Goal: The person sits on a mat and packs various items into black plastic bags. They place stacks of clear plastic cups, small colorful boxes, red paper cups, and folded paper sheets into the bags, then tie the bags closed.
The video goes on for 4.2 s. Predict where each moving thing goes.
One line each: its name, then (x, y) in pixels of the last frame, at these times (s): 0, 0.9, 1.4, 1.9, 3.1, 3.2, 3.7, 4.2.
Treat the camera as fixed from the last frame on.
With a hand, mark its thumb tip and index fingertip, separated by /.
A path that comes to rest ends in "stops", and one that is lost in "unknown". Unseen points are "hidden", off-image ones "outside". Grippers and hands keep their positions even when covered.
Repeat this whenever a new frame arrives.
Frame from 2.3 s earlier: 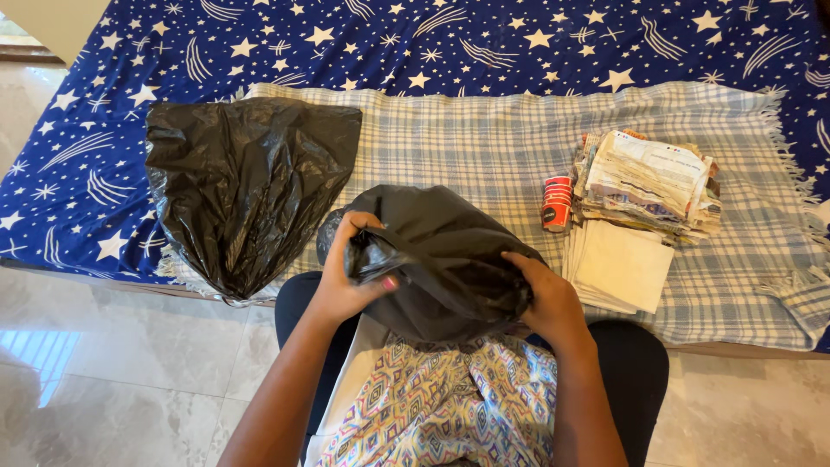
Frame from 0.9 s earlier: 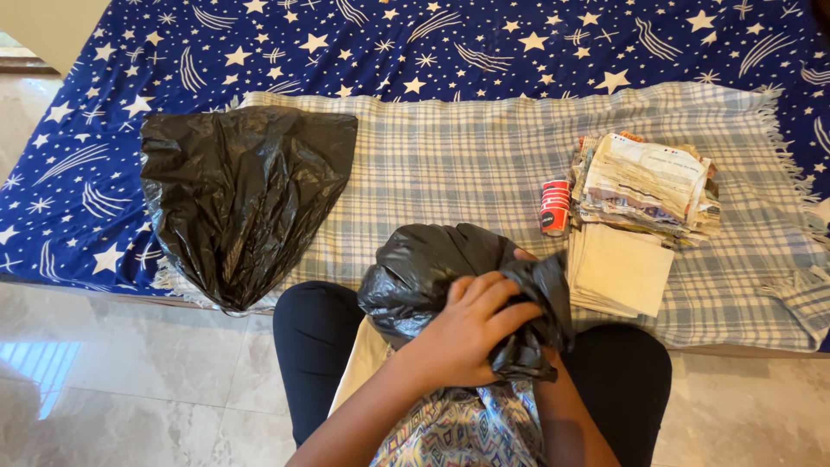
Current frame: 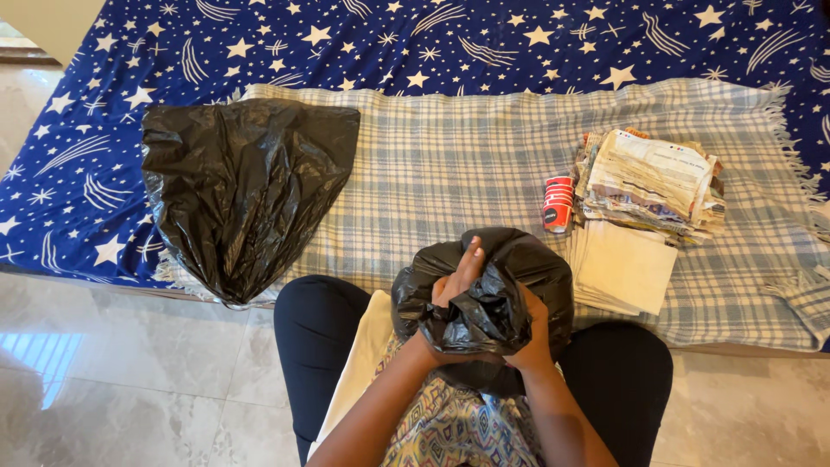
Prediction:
filled black plastic bag: (482, 301) (456, 282) (469, 285) (456, 291) (446, 284) (438, 272) (388, 182) (377, 104)
left hand: (502, 337)/(473, 250) (467, 304)/(471, 277) (481, 320)/(483, 286) (501, 352)/(496, 279) (442, 288)/(459, 271) (423, 276)/(441, 262) (361, 188)/(358, 169) (368, 98)/(352, 79)
right hand: (481, 316)/(496, 274) (470, 322)/(509, 240) (459, 332)/(470, 271) (478, 291)/(470, 255) (456, 356)/(452, 318) (463, 346)/(458, 312) (481, 267)/(496, 243) (460, 269)/(475, 245)

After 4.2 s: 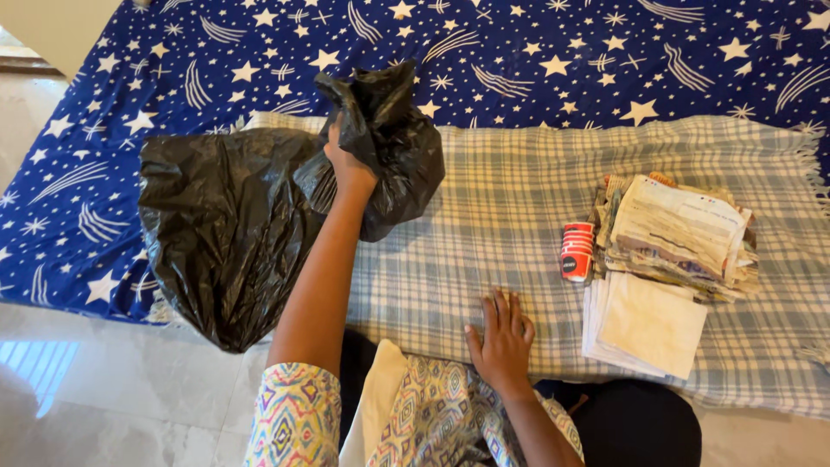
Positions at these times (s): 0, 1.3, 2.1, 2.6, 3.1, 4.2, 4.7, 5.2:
black plastic bag: (227, 231) (222, 226) (340, 413) (527, 378) (528, 425) (472, 388) (500, 324) (521, 331)
left hand: (373, 134)/(355, 112) (232, 255)/(227, 258) (321, 437)/(346, 407) (436, 455)/(438, 406) outside (425, 366)/(436, 364) (322, 300)/(342, 285) (336, 296)/(352, 298)
right hand: (468, 326)/(485, 298) (468, 329)/(484, 300) (528, 335)/(512, 309) (575, 370)/(595, 342) (473, 460)/(466, 425) (541, 339)/(523, 322) (694, 322)/(659, 302) (718, 338)/(697, 316)

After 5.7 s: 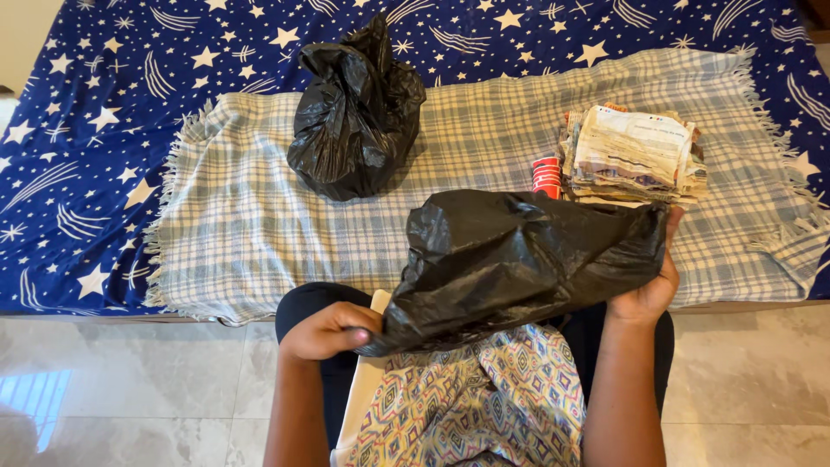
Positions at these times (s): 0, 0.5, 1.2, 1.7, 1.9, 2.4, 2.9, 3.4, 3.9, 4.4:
black plastic bag: (512, 266) (417, 256) (446, 248) (467, 254) (472, 251) (440, 244) (439, 236) (433, 224) (420, 214) (431, 197)
left hand: (361, 339)/(369, 345) (286, 276)/(317, 226) (284, 248)/(312, 223) (287, 260)/(318, 224) (276, 253)/(320, 216) (308, 247)/(329, 235) (389, 240)/(364, 216) (430, 259)/(430, 239) (434, 303)/(436, 297) (417, 269)/(409, 259)
right hand: (660, 241)/(674, 210) (596, 301)/(549, 275) (609, 245)/(588, 235) (627, 242)/(611, 223) (654, 240)/(632, 216) (565, 234)/(544, 222) (538, 244)/(521, 233) (574, 235)/(587, 222) (441, 186)/(432, 147) (412, 234)/(415, 204)

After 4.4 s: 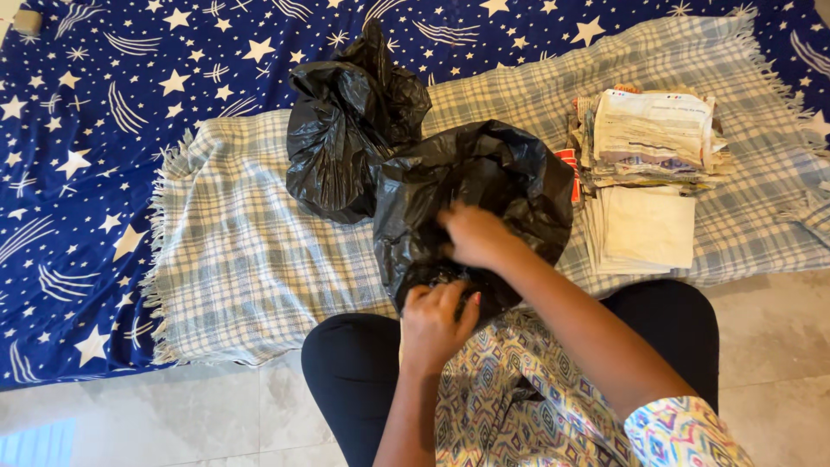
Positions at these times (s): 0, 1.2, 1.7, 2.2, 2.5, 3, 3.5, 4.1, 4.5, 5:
black plastic bag: (469, 214) (477, 245) stops
stack of red paper cups: (569, 171) (564, 171) (566, 175) (512, 285) (479, 312) (495, 342) (479, 341) (470, 334) (472, 334) (471, 325)
red paper cup: hidden hidden hidden hidden hidden hidden (512, 222) (480, 208) stops
red paper cup: hidden hidden hidden hidden hidden hidden hidden hidden (499, 279) (513, 227)
left hand: (475, 298)/(463, 287) (441, 281)/(426, 264) (437, 293)/(434, 282) (510, 299)/(480, 266) (476, 302)/(473, 277) (496, 334)/(505, 303) (478, 324)/(488, 300) (465, 314)/(478, 303) (471, 311)/(483, 303) (467, 315)/(472, 293)
right hand: (447, 253)/(443, 219) (570, 194)/(576, 174) (567, 199)/(583, 176) (537, 317)/(564, 298) (540, 341)/(547, 305) (529, 330)/(524, 319) (521, 229)/(525, 222) (496, 321)/(487, 312) (514, 280)/(513, 277) (518, 244)/(516, 223)

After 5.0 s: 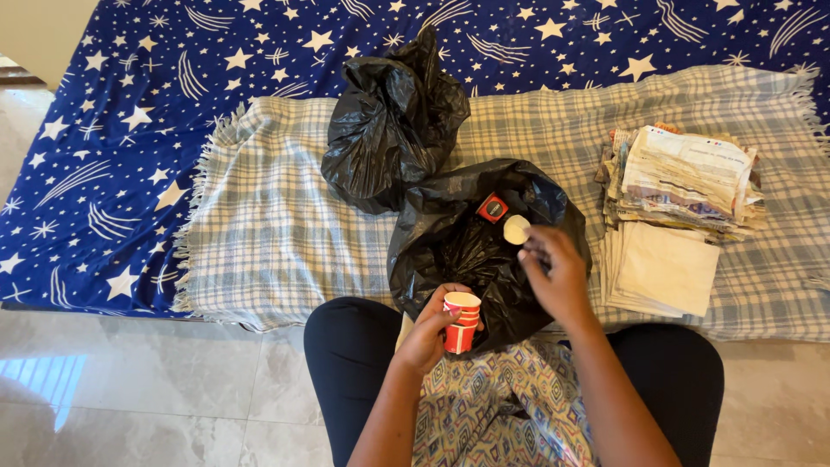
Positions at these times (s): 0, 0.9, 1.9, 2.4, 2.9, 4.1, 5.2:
stack of red paper cups: (460, 322) (458, 323) (456, 317) (461, 317) (461, 318) (457, 304) hidden
red paper cup: hidden (481, 290) (520, 224) stops
red paper cup: hidden hidden hidden hidden (500, 266) (487, 238) (487, 238)
right hand: (521, 252)/(523, 232) (498, 293)/(497, 289) (469, 327)/(467, 312) (477, 317)/(477, 313) (515, 273)/(516, 269) (478, 310)/(478, 303) (516, 253)/(518, 245)

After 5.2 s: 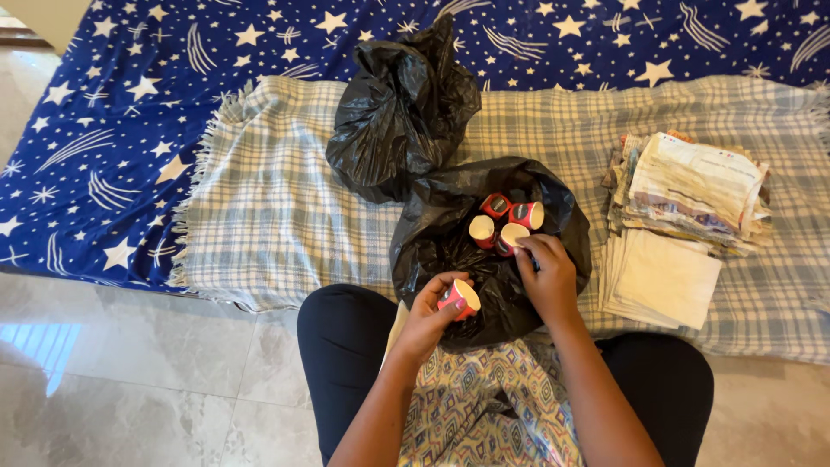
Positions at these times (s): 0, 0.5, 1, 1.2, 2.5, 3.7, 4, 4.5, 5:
red paper cup: (512, 239) (546, 249) stops
red paper cup: (459, 300) (484, 282) (491, 206) (502, 209) hidden hidden hidden hidden hidden
left hand: (464, 301)/(465, 278) (490, 284)/(477, 259) (497, 212)/(480, 202) (496, 207)/(481, 191) (467, 289)/(450, 273) (487, 334)/(503, 325) (474, 318)/(492, 310) (471, 314)/(486, 307) (470, 312)/(486, 306)
right hand: (518, 248)/(520, 239) (525, 290)/(513, 275) (531, 291)/(522, 282) (545, 284)/(537, 274) (550, 295)/(558, 272) (608, 282)/(648, 245) (613, 283)/(635, 263) (647, 283)/(652, 270) (621, 301)/(629, 273)

